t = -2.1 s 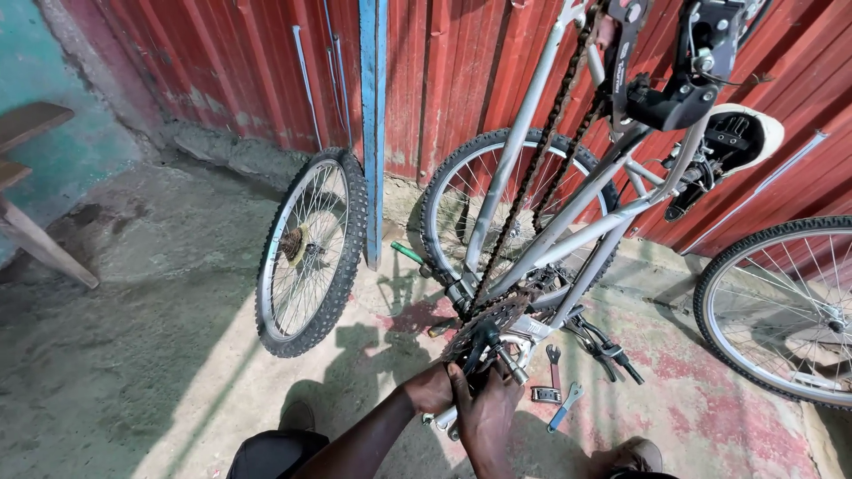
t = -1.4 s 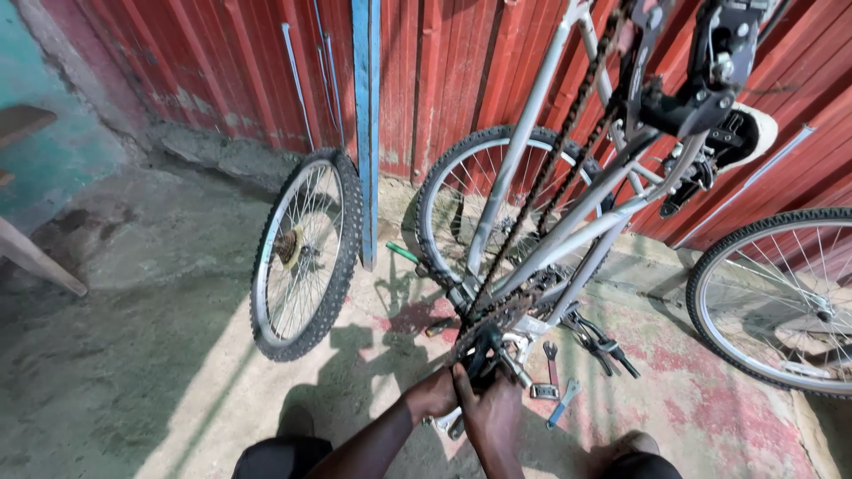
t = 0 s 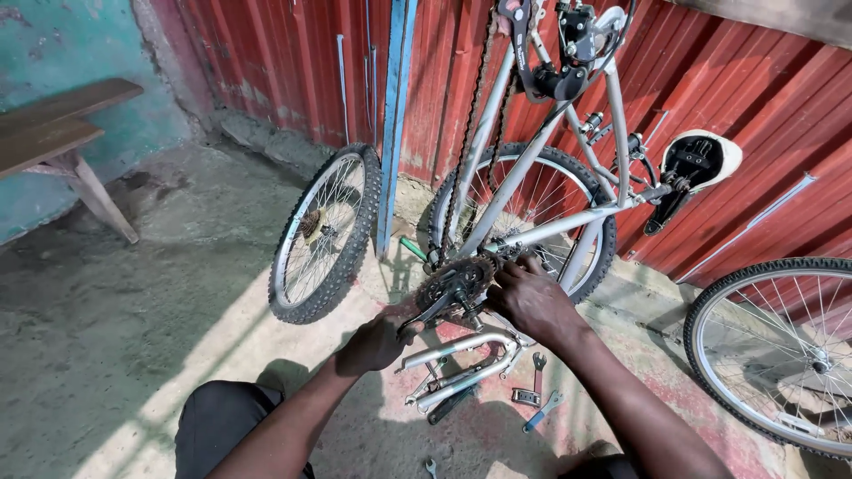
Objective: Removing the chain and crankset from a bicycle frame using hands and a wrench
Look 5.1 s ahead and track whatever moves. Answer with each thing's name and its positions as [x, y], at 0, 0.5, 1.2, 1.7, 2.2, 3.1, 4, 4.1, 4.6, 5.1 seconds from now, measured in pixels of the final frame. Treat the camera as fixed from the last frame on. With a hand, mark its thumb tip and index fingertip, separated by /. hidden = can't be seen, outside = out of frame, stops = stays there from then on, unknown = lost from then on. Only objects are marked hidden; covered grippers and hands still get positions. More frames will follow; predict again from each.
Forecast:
left hand: [416, 323]/[407, 344] [407, 327]/[405, 347] [400, 329]/[403, 349] [402, 320]/[401, 349] [407, 318]/[405, 350] [413, 324]/[409, 352] stops
right hand: [487, 303]/[498, 302] [481, 336]/[483, 330] [537, 315]/[496, 283] [520, 300]/[495, 299] [524, 321]/[465, 293] [471, 327]/[470, 322] [513, 330]/[464, 309] [541, 321]/[505, 293] [517, 324]/[451, 322] [515, 323]/[479, 316]

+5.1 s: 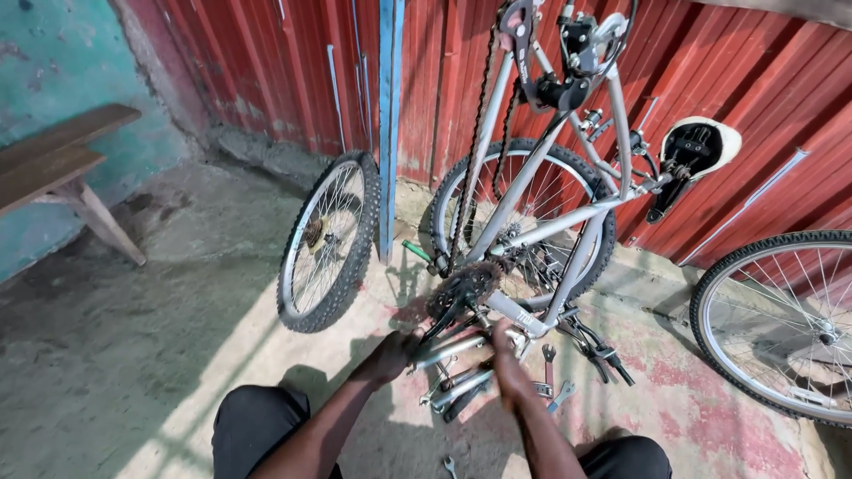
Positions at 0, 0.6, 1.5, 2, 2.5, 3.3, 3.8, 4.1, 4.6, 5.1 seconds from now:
crank puller wrench with dark handle: [485, 322] [466, 294] [450, 331] [467, 321] [486, 310] [479, 316] [493, 307] [495, 305] [491, 313] [493, 315]
left hand: [417, 332]/[416, 357] [415, 312]/[413, 345] [419, 331]/[420, 348] [417, 329]/[418, 348] [418, 329]/[423, 348] [420, 338]/[429, 345] [423, 329]/[411, 334] [431, 338]/[420, 351] [425, 312]/[413, 307] [431, 318]/[418, 328]
right hand: [519, 321]/[483, 317] [483, 313]/[499, 299] [471, 316]/[445, 319] [550, 323]/[508, 315] [559, 312]/[523, 288] [465, 329]/[462, 324] [511, 302]/[515, 307] [501, 306]/[509, 300] [506, 285]/[516, 291] [510, 310]/[529, 307]

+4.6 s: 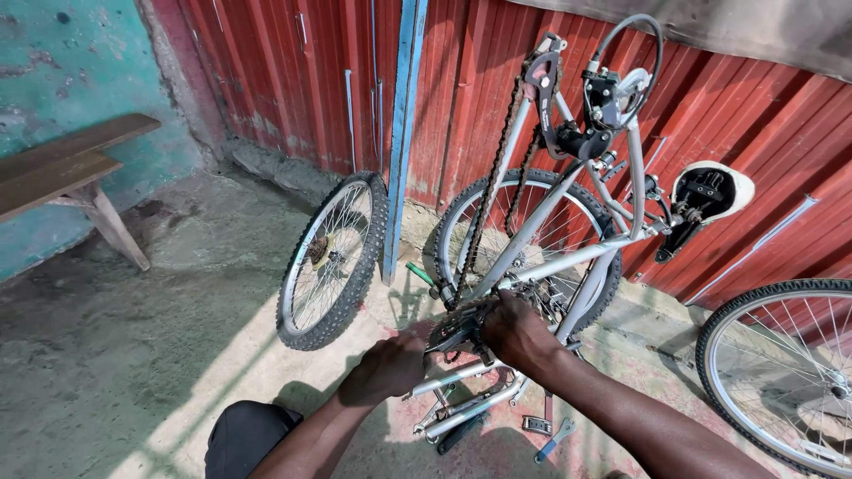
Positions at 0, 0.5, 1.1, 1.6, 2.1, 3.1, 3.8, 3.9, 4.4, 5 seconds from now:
silver bicycle frame: [566, 259] [561, 261] [556, 255] [557, 246] [549, 237] [565, 262] stops
black crankset with chainrings: [465, 326] [468, 324] [457, 323] [460, 313] [451, 299] [465, 327] [463, 330] [465, 329] [462, 326] [462, 323]
crank puller wrench with dark handle: [487, 349] [489, 350] [483, 345] [485, 339] [470, 328] [487, 350] [497, 344] [507, 337] [507, 337] [489, 342]
left hand: [419, 345]/[408, 338] [427, 348]/[413, 357] [426, 359]/[403, 379] [428, 352]/[418, 365] [422, 336]/[414, 347] [424, 357]/[412, 353] [418, 337]/[401, 342] [424, 340]/[412, 331] [436, 362]/[404, 375] [428, 358]/[408, 352]
right hand: [504, 321]/[514, 327] [507, 346]/[526, 344] [492, 347]/[514, 334] [486, 341]/[501, 335] [477, 329]/[479, 334] [491, 344]/[531, 341] [520, 295]/[536, 317] [561, 267]/[564, 276] [749, 293]/[749, 320] [506, 308]/[506, 309]

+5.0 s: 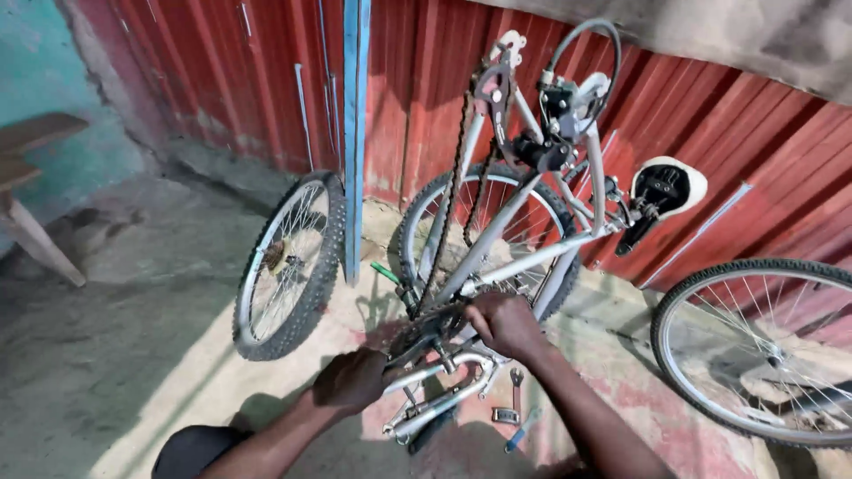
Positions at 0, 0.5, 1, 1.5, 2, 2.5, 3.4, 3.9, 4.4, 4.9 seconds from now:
silver bicycle frame: [527, 259] [525, 254] [518, 243] [514, 235] [503, 233] [502, 235] [501, 241] [504, 236] [500, 238] [513, 242]
black crankset with chainrings: [429, 330] [428, 319] [420, 316] [423, 309] [413, 299] [416, 299] [428, 309] stops
crank puller wrench with dark handle: [455, 351] [450, 340] [447, 333] [449, 328] [428, 328] [435, 330] [443, 325] [440, 316] [441, 323] [446, 342]
left hand: [394, 370]/[373, 365] [392, 358]/[372, 356] [375, 373]/[360, 360] [380, 357]/[376, 360] [390, 367]/[386, 355] [383, 346]/[384, 351] [389, 351]/[383, 357] [403, 340]/[388, 358] [389, 351]/[382, 352] [396, 358]/[399, 360]
right hand: [472, 314]/[472, 315] [461, 330]/[473, 318] [458, 325]/[458, 305] [449, 325]/[466, 313] [429, 344]/[412, 357] [432, 336]/[418, 344] [455, 323]/[478, 314] [449, 315]/[449, 303] [461, 311]/[460, 297] [444, 356]/[437, 363]

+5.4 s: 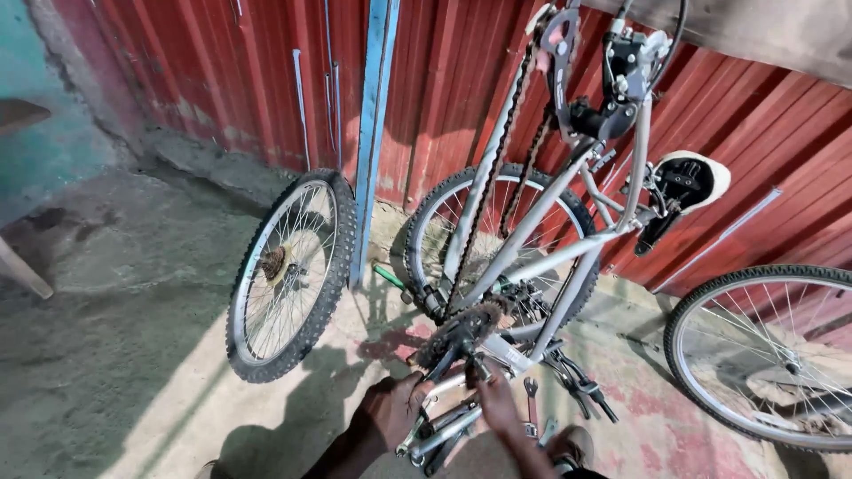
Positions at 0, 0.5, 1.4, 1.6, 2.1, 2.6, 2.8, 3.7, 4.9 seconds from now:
silver bicycle frame: [556, 257] [554, 256] [482, 246] stops
black crankset with chainrings: [459, 338] [457, 334] [459, 375] [460, 378] [487, 375] [471, 394] [456, 386] [460, 394] [444, 351]
crank puller wrench with dark handle: [478, 370] [479, 362] [483, 406] [478, 414] [506, 421] [507, 419] [493, 414] [504, 395] [473, 443]
left hand: [424, 390]/[414, 378] [421, 385]/[417, 373] [414, 405]/[414, 394] [397, 410]/[409, 395] [438, 428]/[427, 431] outside [457, 474]/[454, 476] [463, 444]/[477, 461] outside
right hand: [479, 372]/[471, 384] [493, 319]/[501, 321] [497, 404]/[503, 399] [489, 409]/[505, 411] [494, 437]/[479, 442] [495, 446]/[492, 456] [483, 424]/[481, 426] [522, 371]/[524, 378] [459, 478]/[452, 477]

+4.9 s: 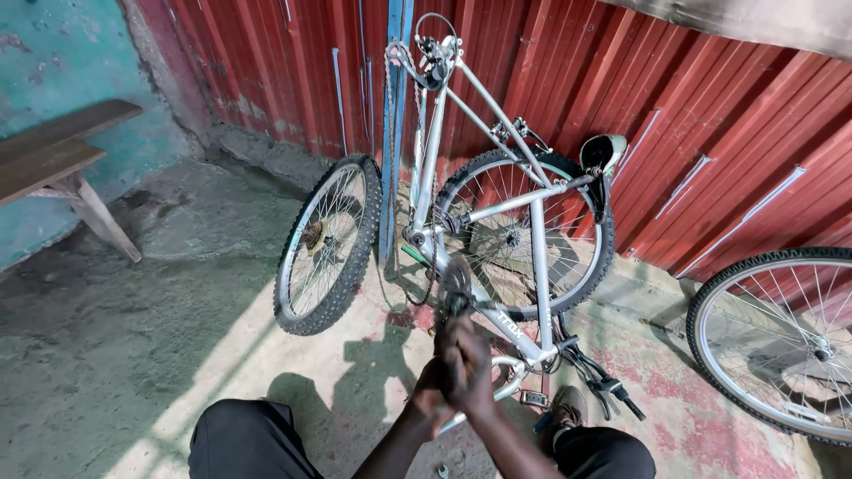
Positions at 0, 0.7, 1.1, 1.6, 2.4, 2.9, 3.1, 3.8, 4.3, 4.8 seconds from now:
black crankset with chainrings: [454, 295] [450, 288] [451, 294] [460, 303] [458, 321] [463, 320] [460, 320] [453, 318] [452, 318] [465, 310]
crank puller wrench with dark handle: [459, 326] [481, 294] [501, 295] [495, 316] [486, 339] [488, 338] [500, 309] [481, 335] stops
left hand: [453, 397]/[452, 411] [437, 344]/[458, 364] [429, 339]/[453, 362] [440, 356]/[443, 363] [444, 357]/[443, 374] [441, 378]/[444, 359] [440, 380]/[444, 360] [434, 381]/[438, 358] [429, 374]/[445, 364] [434, 368]/[446, 349]
right hand: [446, 344]/[445, 354] [453, 342]/[467, 346] [503, 295]/[504, 285] [516, 318]/[494, 332] [500, 335]/[470, 360] [476, 351]/[491, 338] [502, 319]/[527, 300] [510, 334]/[469, 341] [469, 350]/[462, 356] [466, 347]/[467, 347]

